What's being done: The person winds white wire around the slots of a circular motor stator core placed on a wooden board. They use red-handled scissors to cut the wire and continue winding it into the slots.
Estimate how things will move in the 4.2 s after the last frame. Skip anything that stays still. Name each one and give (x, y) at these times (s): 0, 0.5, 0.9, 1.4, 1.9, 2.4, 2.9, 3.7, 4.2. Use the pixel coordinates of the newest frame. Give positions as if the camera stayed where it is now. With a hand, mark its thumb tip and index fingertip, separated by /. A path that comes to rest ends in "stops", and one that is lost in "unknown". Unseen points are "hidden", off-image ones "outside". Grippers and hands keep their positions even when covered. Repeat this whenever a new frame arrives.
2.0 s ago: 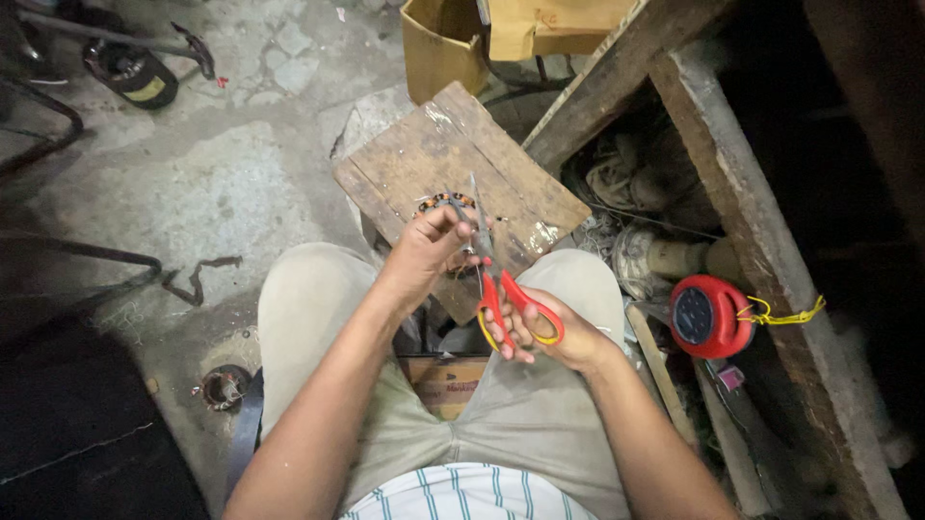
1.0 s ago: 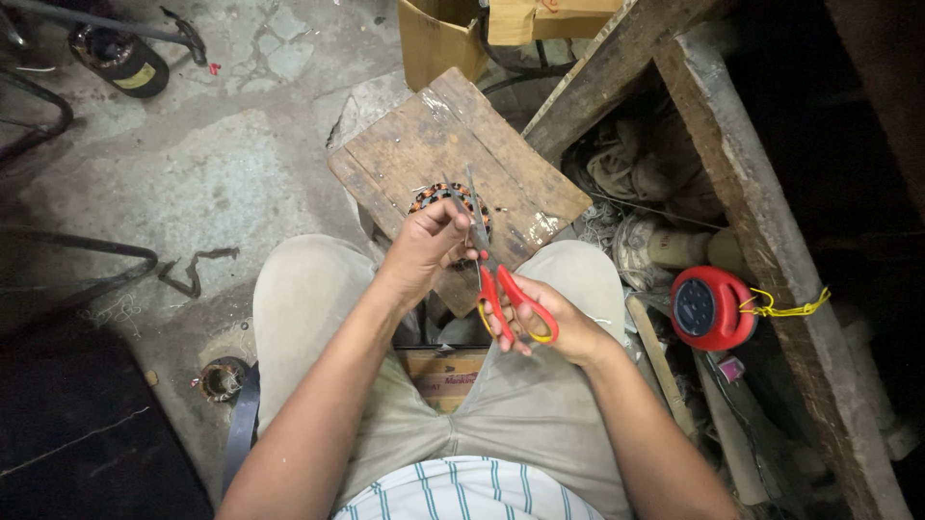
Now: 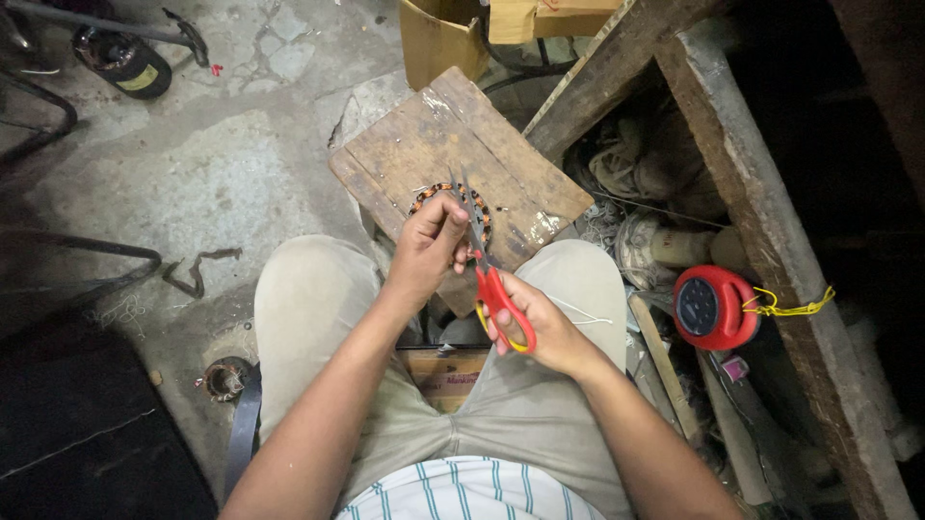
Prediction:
red-handled scissors: (483, 264) (527, 235) (512, 198) (507, 179) stops
white wire: (581, 315) (482, 289) (510, 309) (489, 289) (505, 308) (500, 306) (462, 284) (423, 378) (451, 339)
left hand: (461, 212)/(462, 226) (481, 225)/(480, 232) (403, 174)/(414, 195) (459, 195)/(467, 212) (337, 183)/(304, 154) (461, 230)/(483, 247) (449, 224)/(463, 221) (446, 214)/(456, 211) (472, 233)/(480, 227)
right hand: (502, 311)/(474, 292) (551, 275)/(509, 278) (520, 236)/(530, 224) (477, 241)/(464, 239) (516, 241)/(511, 258) (489, 269)/(474, 266) (473, 309)/(466, 319) (437, 495)/(422, 433) (496, 218)/(489, 202)

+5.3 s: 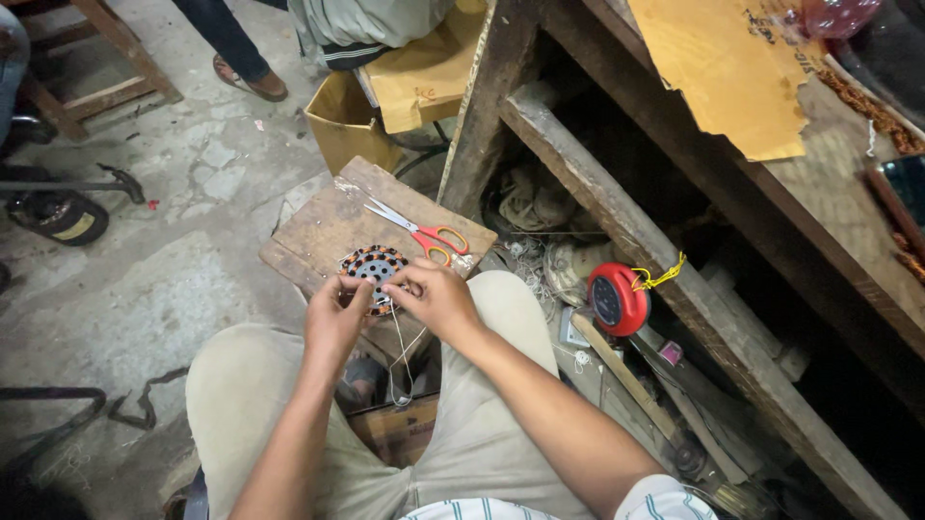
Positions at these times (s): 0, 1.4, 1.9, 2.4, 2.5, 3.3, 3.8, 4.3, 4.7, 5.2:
white wire: (403, 361) (414, 345) (418, 350) (419, 352) (419, 352) (413, 347) stops
left hand: (370, 282)/(368, 288) (378, 295)/(383, 283) (374, 296)/(383, 284) (372, 298)/(384, 284) (373, 297)/(384, 283) (388, 291)/(383, 281) (403, 301)/(375, 277) stops
right hand: (387, 292)/(394, 286) (414, 291)/(421, 282) (419, 283)/(431, 285) (416, 283)/(430, 288) (417, 282)/(429, 288) (411, 290)/(414, 281) (407, 291)/(410, 287) (406, 279)/(403, 265) (399, 282)/(386, 270) (384, 275)/(385, 266)

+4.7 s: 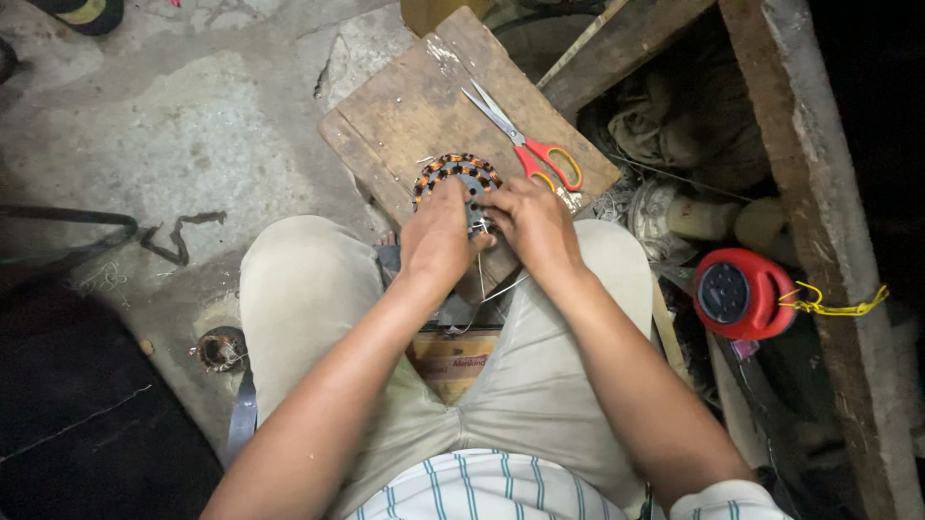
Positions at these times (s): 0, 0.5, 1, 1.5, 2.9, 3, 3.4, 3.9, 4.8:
white wire: (487, 298) (484, 297) (498, 292) (498, 293) (613, 315) (612, 314) (611, 317) (621, 320) (567, 281)
left hand: (489, 243)/(463, 197) (487, 241)/(460, 195) (488, 242)/(457, 195) (487, 241)/(447, 172) (473, 233)/(460, 222) (474, 233)/(460, 225) (474, 233)/(462, 223) (469, 231)/(467, 221) (463, 258)/(480, 220)
right hand: (492, 217)/(481, 199) (480, 207)/(485, 197) (474, 166)/(478, 166) (454, 145)/(452, 151) (730, 444)/(738, 432) (720, 445)/(729, 433) (711, 455)/(722, 446) (758, 462)/(772, 455) (551, 212)/(547, 203)

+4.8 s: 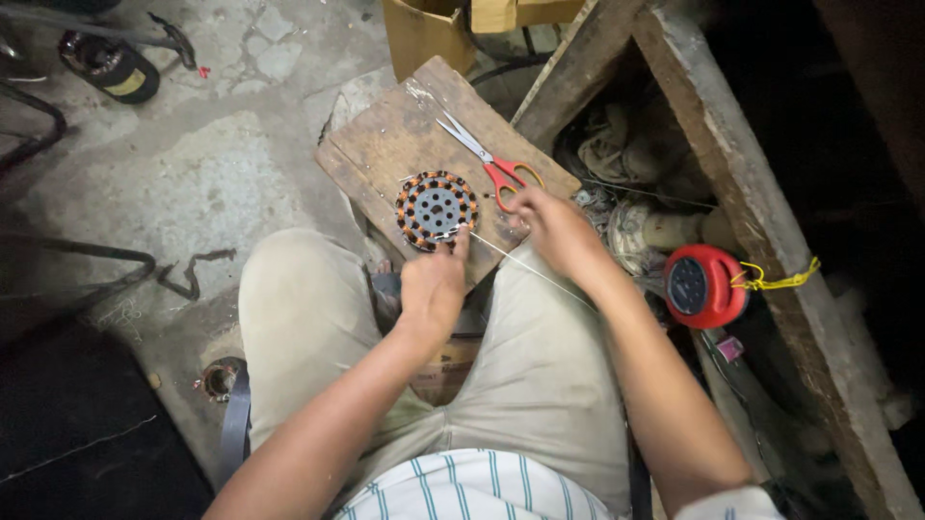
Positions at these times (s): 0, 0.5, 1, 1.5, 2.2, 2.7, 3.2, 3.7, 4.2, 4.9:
white wire: (542, 276) (526, 249) (519, 250) (510, 241) (507, 238) (505, 237) (505, 236) (507, 239) (512, 234) (501, 236)
left hand: (446, 262)/(460, 227) (452, 264)/(459, 217) (463, 256)/(469, 242) (469, 248)/(470, 234) (470, 248)/(472, 237) (469, 249)/(471, 237) (469, 249)/(470, 238) (472, 252)/(473, 243) (475, 247)/(477, 236) (468, 241)/(475, 226)
right hand: (521, 212)/(516, 204) (481, 198)/(481, 191) (472, 206)/(466, 194) (456, 209)/(451, 200) (456, 194)/(455, 182) (451, 195)/(453, 186) (452, 203)/(456, 193) (442, 194)/(428, 178) (446, 159)/(444, 159) (389, 156)/(389, 160)

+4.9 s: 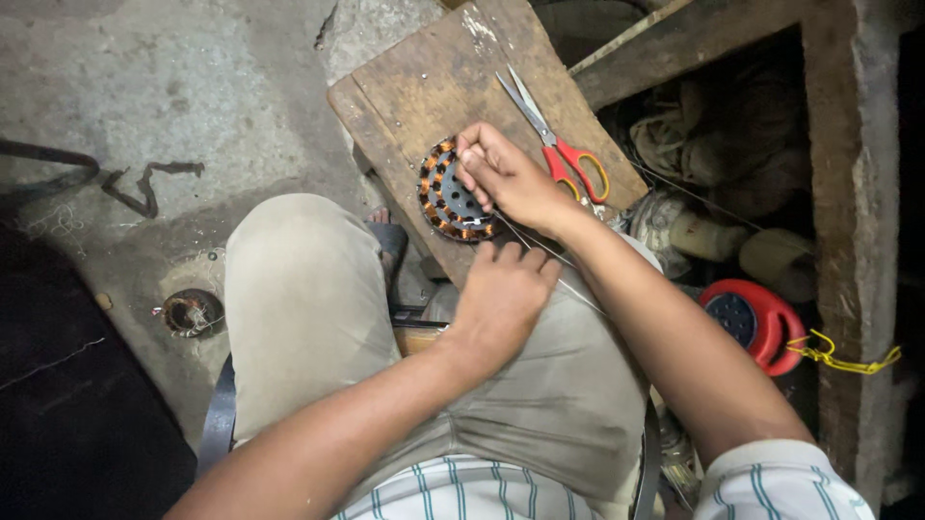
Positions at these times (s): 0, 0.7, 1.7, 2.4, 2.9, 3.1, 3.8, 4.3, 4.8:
white wire: (575, 292) (575, 289) (624, 370) (620, 365) (615, 363) (614, 355) (631, 388) (535, 297) (535, 292)
circular motor stator core: (465, 191) (474, 196) (465, 207) (468, 212) (467, 205) (470, 201) (475, 210) (476, 218) (485, 220)
left hand: (533, 285)/(545, 269) (487, 247)/(443, 144) (461, 249)/(442, 152) (475, 242)/(483, 208) (480, 243)/(483, 210) (472, 258)/(483, 211) (467, 263)/(487, 221) (474, 269)/(478, 169) (473, 273)/(489, 167)
right hand: (460, 153)/(459, 157) (634, 120)/(632, 95) outside outside outside outside outside (550, 268)/(554, 261) (537, 257)/(531, 247)

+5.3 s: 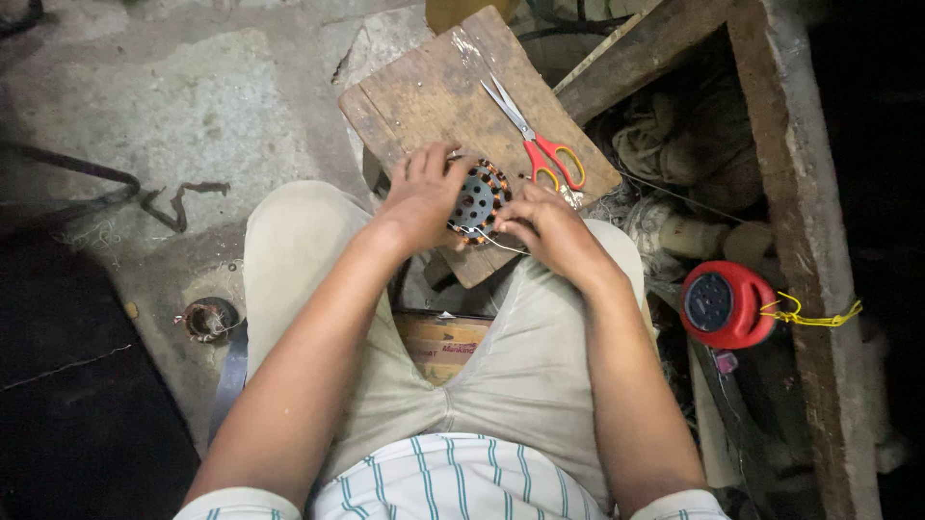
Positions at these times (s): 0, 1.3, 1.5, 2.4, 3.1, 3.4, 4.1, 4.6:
white wire: (509, 248) (519, 250) (521, 250) (510, 248) (601, 270) stops
left hand: (455, 251)/(472, 152) (474, 226)/(477, 219) (460, 208)/(470, 196) (461, 214)/(472, 208) (465, 214)/(472, 211) stops

